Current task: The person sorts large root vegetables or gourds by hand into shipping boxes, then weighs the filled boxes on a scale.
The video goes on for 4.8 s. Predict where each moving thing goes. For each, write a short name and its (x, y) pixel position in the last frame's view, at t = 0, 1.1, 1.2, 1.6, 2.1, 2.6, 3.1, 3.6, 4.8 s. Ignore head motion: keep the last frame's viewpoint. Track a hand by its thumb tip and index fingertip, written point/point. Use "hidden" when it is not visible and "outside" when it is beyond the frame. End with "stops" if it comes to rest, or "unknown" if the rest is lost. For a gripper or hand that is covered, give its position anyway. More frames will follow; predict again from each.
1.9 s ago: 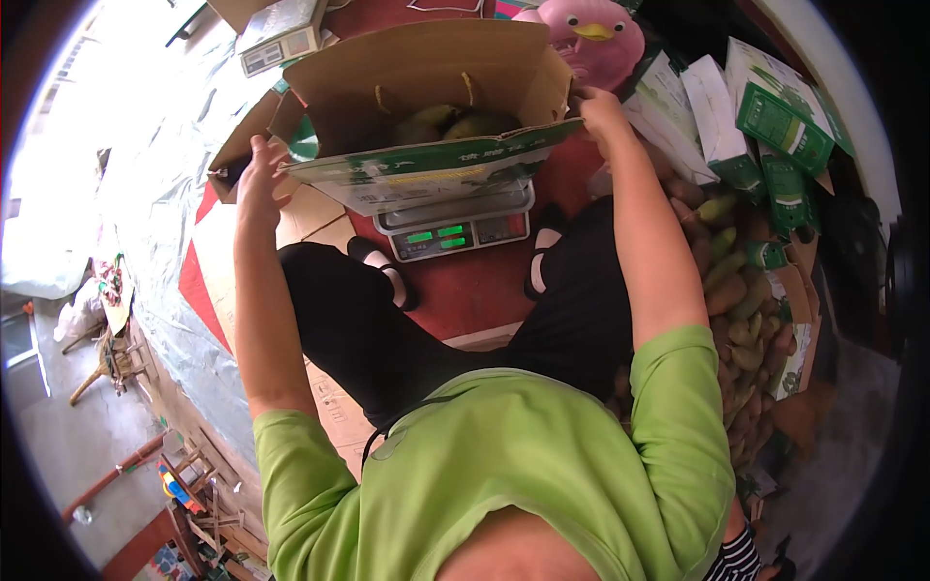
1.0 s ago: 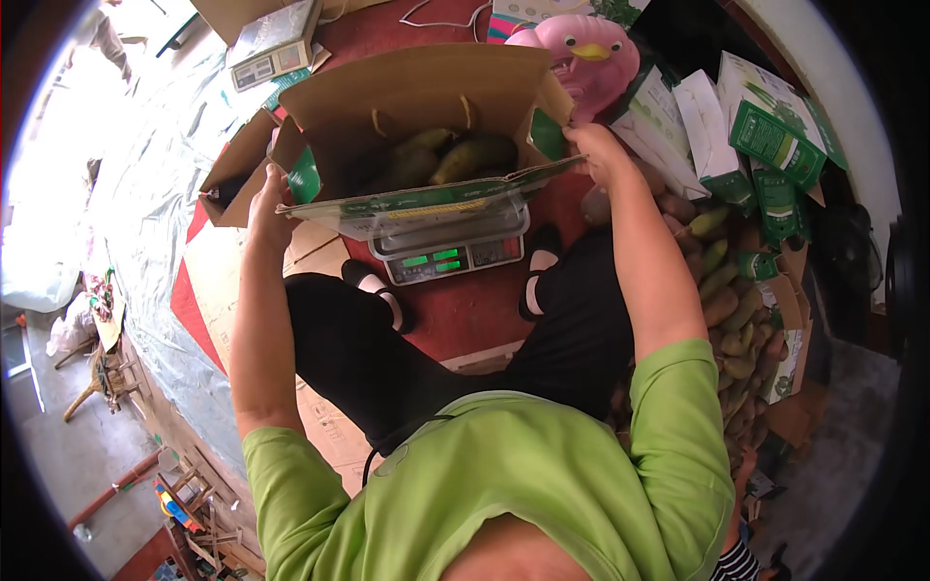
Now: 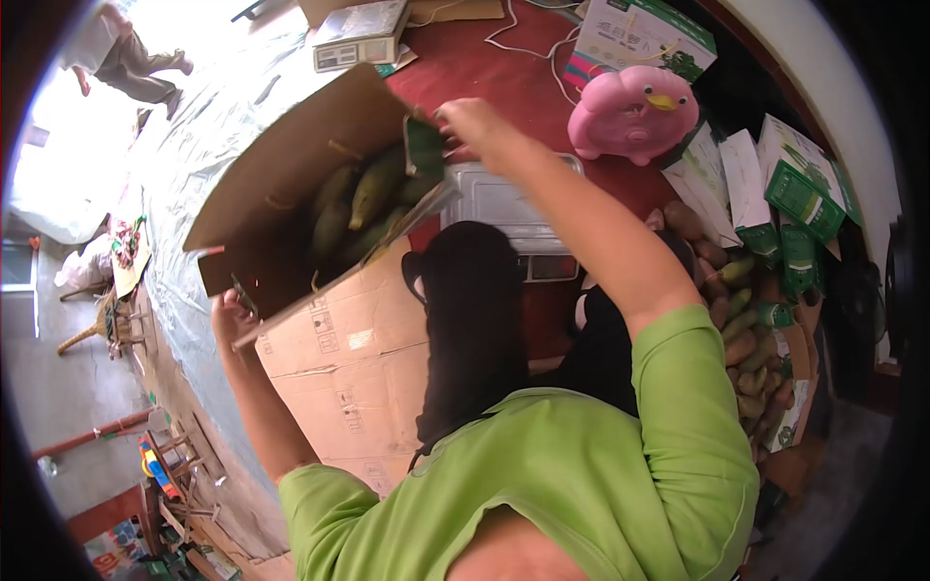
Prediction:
green and white cardboard box: (320, 211) (307, 425) stops
green and white cardboard box: (802, 177) (802, 177) (802, 177) (802, 177) (802, 177) (802, 177) (804, 184) (802, 183) (659, 95)
left hand: (216, 287)/(245, 282) (286, 425)/(304, 411) (303, 443)/(319, 425) (198, 350)/(208, 336) (551, 164)/(555, 158) (561, 193)/(558, 186) (549, 192)/(543, 186) (553, 192)/(549, 187) (489, 163)/(466, 113)
right hand: (440, 118)/(429, 127) (337, 335)/(325, 328) (346, 288)/(329, 278) (603, 122)/(594, 113) (755, 223)/(752, 218) (814, 229)/(819, 232) (816, 213)/(825, 220) (817, 206)/(818, 209) (791, 175)/(793, 149)

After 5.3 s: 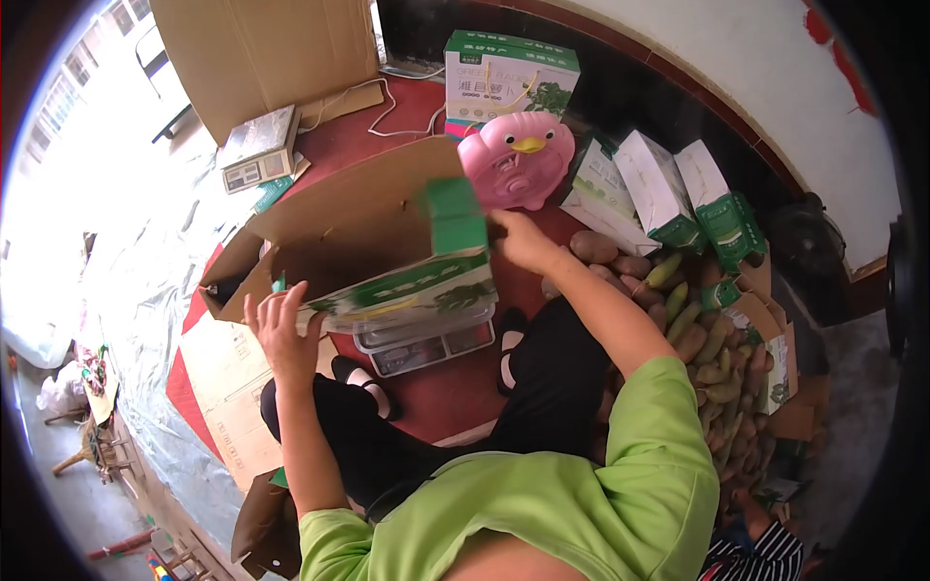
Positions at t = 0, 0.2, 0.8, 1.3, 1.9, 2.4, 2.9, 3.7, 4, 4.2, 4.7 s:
green and white cardboard box: (381, 247) (400, 249) (410, 274) (431, 273) (423, 271) (420, 273) (425, 276) (423, 276) (420, 279) stops
thick green radish: hidden hidden hidden hidden hidden hidden (675, 460) (645, 312) (569, 225) (458, 226) hidden
left hand: (320, 313)/(303, 285) (337, 308)/(334, 284) (338, 310)/(334, 303) (359, 316)/(354, 314) (350, 305)/(339, 298) (347, 304)/(334, 297) (350, 306)/(344, 299) (349, 310)/(349, 302) stops
right hand: (495, 245)/(481, 226) (510, 230)/(507, 223) (504, 236)/(501, 234) (525, 216)/(522, 213) (603, 388)/(602, 384) (658, 437)/(665, 424) (662, 452)/(662, 447) (662, 310)/(668, 297) (597, 213)/(599, 183) (445, 224)/(448, 184) (437, 260)/(434, 237)

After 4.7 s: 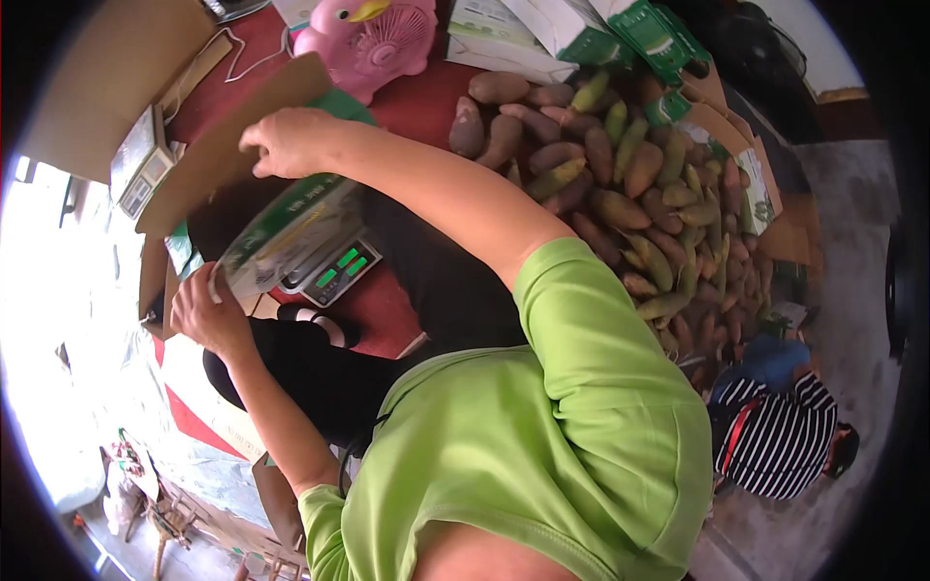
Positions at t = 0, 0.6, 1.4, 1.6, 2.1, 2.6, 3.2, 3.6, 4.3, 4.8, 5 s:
green and white cardboard box: (269, 211) (264, 192) (261, 199) (267, 203) (290, 216) (284, 203) (263, 203) stops
long curved green radish: (532, 279) (532, 279) (525, 278) (527, 263) (538, 223) (503, 61) (217, 183) hidden hidden hidden hidden
left hand: (214, 272)/(210, 265) (214, 271)/(205, 267) (216, 275)/(210, 271) (216, 274)/(209, 270) (215, 277)/(202, 260) (218, 278)/(203, 261) (213, 281)/(202, 267) (220, 275)/(209, 263) (417, 384)/(433, 365) (419, 386)/(444, 372) (426, 370)/(447, 356)
right hand: (267, 177)/(260, 154) (572, 243)/(573, 241) (524, 268)/(536, 266) (516, 273)/(530, 258) (551, 213)/(565, 192) (588, 44)/(608, 17) (233, 184)/(211, 165) (359, 86)/(350, 68) (548, 212)/(548, 202) (540, 244)/(540, 236) (553, 252)/(553, 245)

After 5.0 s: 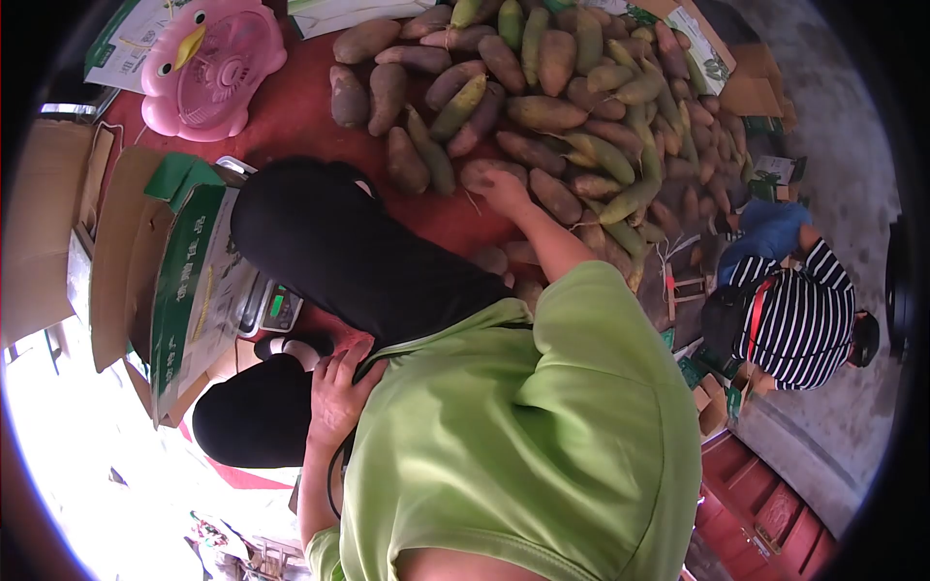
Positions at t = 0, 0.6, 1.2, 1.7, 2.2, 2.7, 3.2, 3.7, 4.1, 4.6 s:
plump green radish: hidden (589, 251) (604, 223) (523, 119) (38, 258) hidden hidden hidden hidden hidden
slender dark green radish: (430, 150) (430, 150) (430, 150) (430, 150) (430, 150) (430, 150) (430, 150) (430, 150) (421, 146) (396, 145)
left hand: (370, 381)/(383, 361) (369, 393)/(385, 368) (179, 402)/(168, 391) (128, 403)/(121, 400) (133, 396)/(131, 383) (133, 400)/(133, 381) (143, 397)/(137, 381) (145, 396)/(138, 379) (144, 397)/(139, 380) (135, 395)/(136, 379)
right hand: (481, 187)/(480, 180) (589, 220)/(588, 214) (599, 188)/(602, 184) (581, 88)/(581, 81) unknown

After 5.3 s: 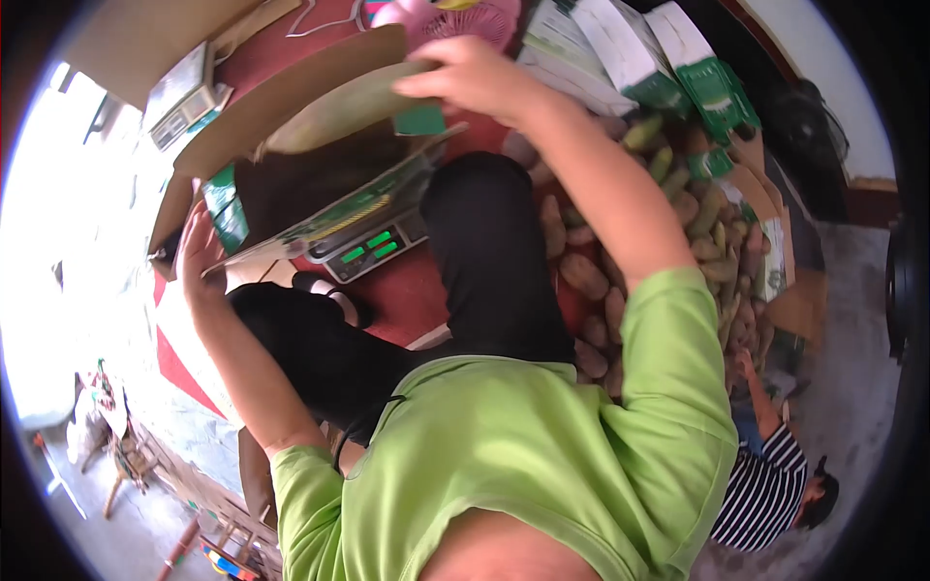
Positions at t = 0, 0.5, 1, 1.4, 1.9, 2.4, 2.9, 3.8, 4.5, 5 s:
green and white cardboard box: (320, 167) (319, 162) (320, 155) (324, 153) (323, 159) (314, 163) (309, 162) (320, 162) (329, 151) (326, 148)
yellow-green radish: hidden hidden (595, 208) (593, 214) (591, 216) (582, 172) (551, 48) hidden hidden hidden
left hand: (198, 217)/(202, 202) (191, 228)/(200, 209) (197, 230)/(202, 210) (201, 224)/(205, 211) (219, 215)/(221, 206) (245, 231)/(228, 185) (239, 224)/(220, 204) (185, 220)/(181, 204) (190, 222)/(198, 209) (184, 218)/(196, 207)
right hand: (401, 91)/(404, 84) (571, 172)/(569, 170) (605, 212)/(626, 199) (610, 203)/(622, 192) (606, 213)/(618, 202) (597, 176)/(610, 156) (599, 62)/(620, 35) (518, 91)/(515, 83) (541, 250)/(548, 240) (535, 236)/(561, 226)

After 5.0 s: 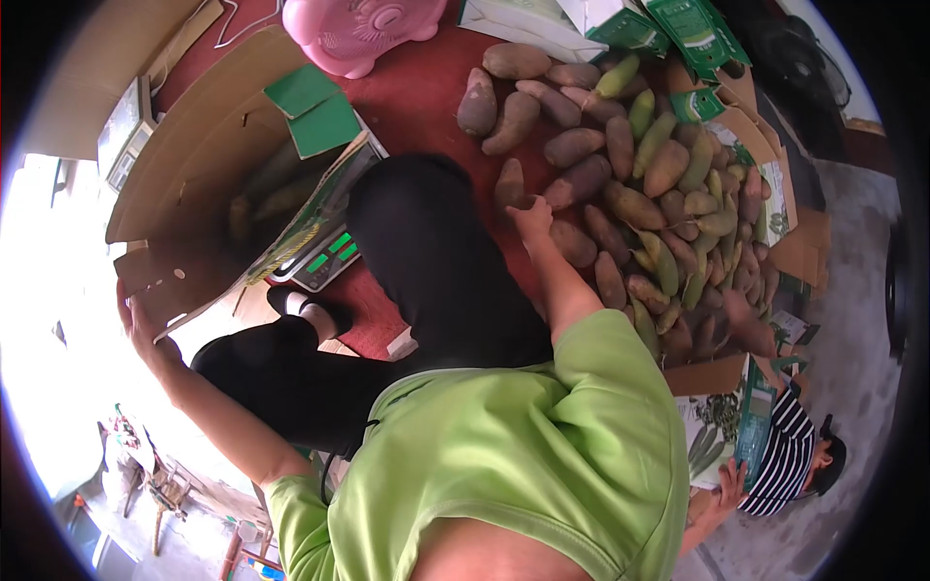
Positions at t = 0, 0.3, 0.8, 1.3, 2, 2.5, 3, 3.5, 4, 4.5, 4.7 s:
green and white cardboard box: (240, 186) (242, 188) (236, 193) (230, 203) (239, 212) (244, 212) (254, 207) (245, 192) (240, 184) (242, 204) (244, 207)
tapered brown radish: (509, 187) (502, 183) (470, 134) (395, 35) (304, 149) stops
left hand: (131, 297)/(141, 278) (130, 300)/(131, 279) (134, 295)/(122, 278) stops
right hand: (507, 210)/(534, 195) (482, 207)/(512, 194) (483, 201)/(489, 194) (370, 111)/(383, 26) (204, 168)/(159, 140) (477, 148)/(475, 130) (493, 226)/(489, 213) (497, 251)/(496, 248) (531, 246)/(530, 237) (535, 243)/(535, 233) (525, 236)/(524, 229)

